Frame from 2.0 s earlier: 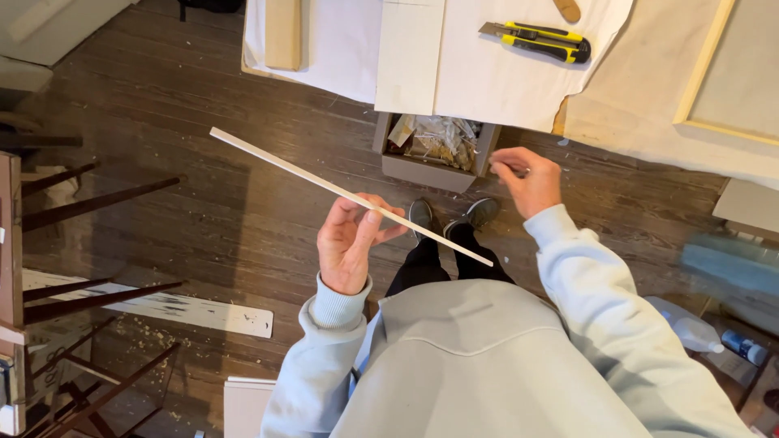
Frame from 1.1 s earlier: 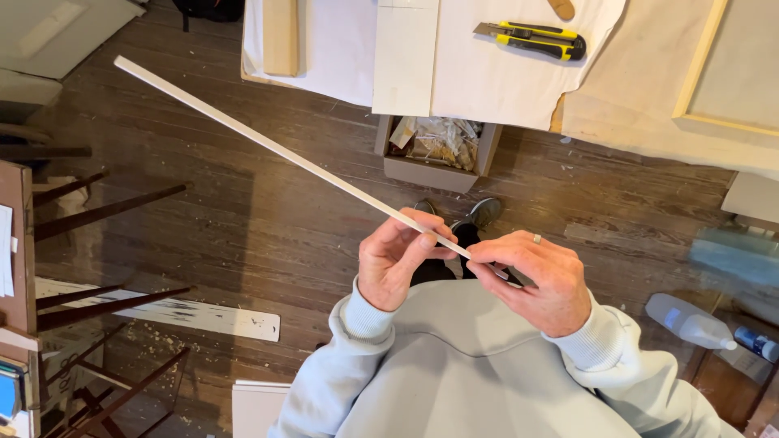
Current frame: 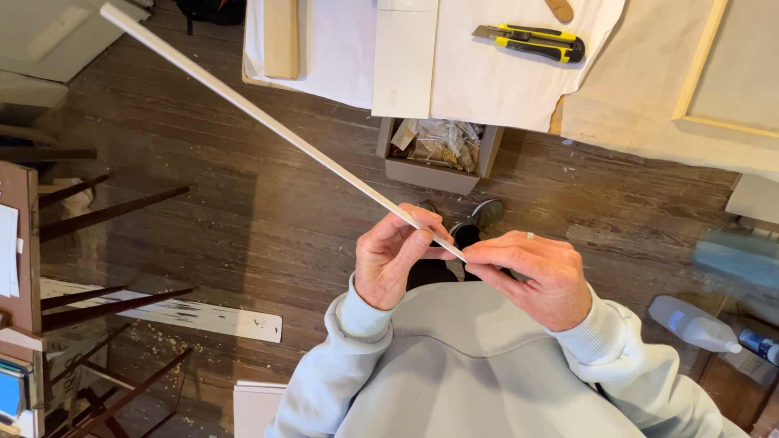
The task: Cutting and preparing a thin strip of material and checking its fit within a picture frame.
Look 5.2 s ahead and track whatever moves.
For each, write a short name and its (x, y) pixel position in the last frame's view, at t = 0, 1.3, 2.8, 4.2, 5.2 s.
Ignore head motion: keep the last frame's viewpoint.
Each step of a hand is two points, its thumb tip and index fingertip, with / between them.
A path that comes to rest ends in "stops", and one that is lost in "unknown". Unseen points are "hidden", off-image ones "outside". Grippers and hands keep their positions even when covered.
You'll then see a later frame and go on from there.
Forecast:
thin white strip: (287, 135) (308, 209) outside outside outside
left hand: (426, 231)/(441, 221) (432, 250)/(449, 235) outside (765, 110)/outside (757, 107)/(777, 86)
right hand: (472, 257)/(469, 260) (528, 287)/(525, 265) outside outside outside

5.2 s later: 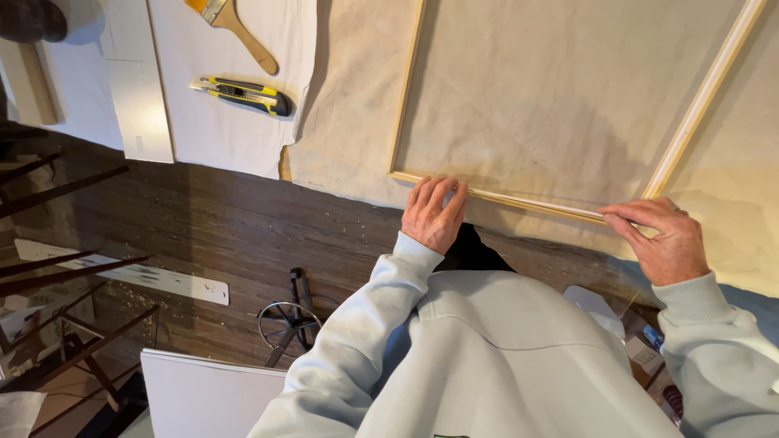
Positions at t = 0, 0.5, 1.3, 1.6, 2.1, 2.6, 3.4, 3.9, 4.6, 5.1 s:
thin white strip: (506, 198) (464, 183) (460, 177) (460, 175) (457, 177) (456, 178) (471, 187) (495, 189) (510, 200) (475, 188)
left hand: (460, 196)/(464, 181) (493, 179)/(505, 181) (501, 167)/(509, 178) (501, 165)/(508, 177) (497, 171)/(502, 179) (493, 174)/(498, 181) (404, 179)/(402, 177) (426, 172)/(421, 174) (401, 175)/(395, 158) (379, 178)/(377, 173)
right hand: (609, 224)/(606, 210) (571, 189)/(568, 184) (586, 193)/(591, 185) (585, 193)/(588, 186) (582, 192)/(595, 180) (582, 193)/(590, 188) (578, 207)/(582, 200) (469, 192)/(465, 179) (434, 192)/(426, 173) (456, 194)/(451, 181)

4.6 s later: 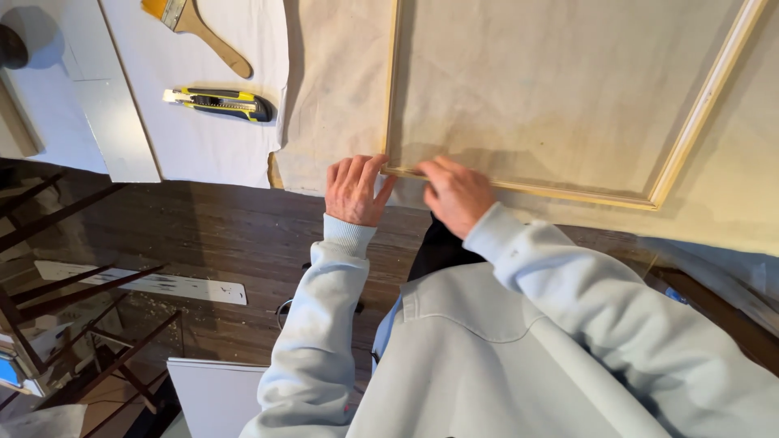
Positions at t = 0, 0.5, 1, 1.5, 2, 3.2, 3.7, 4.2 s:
thin white strip: (517, 185) (479, 175) (477, 175) (475, 177) (463, 182) (522, 185) stops
light wooden picture frame: (554, 80) (554, 80) (554, 80) (554, 80) (554, 80) (557, 10) (544, 27) (544, 27)
left hand: (393, 173)/(384, 157) (371, 179)/(368, 173) (369, 175)/(364, 175) (365, 180)/(359, 177) (361, 179)/(355, 178) (418, 125)/(405, 86) (376, 276)/(378, 280) (339, 336)/(376, 304)
right hand: (430, 187)/(420, 168) (454, 188)/(447, 175) (613, 191)/(613, 184) (487, 193)/(483, 178) (536, 193)/(530, 182) (687, 128)/(700, 98) (631, 279)/(627, 268) unknown

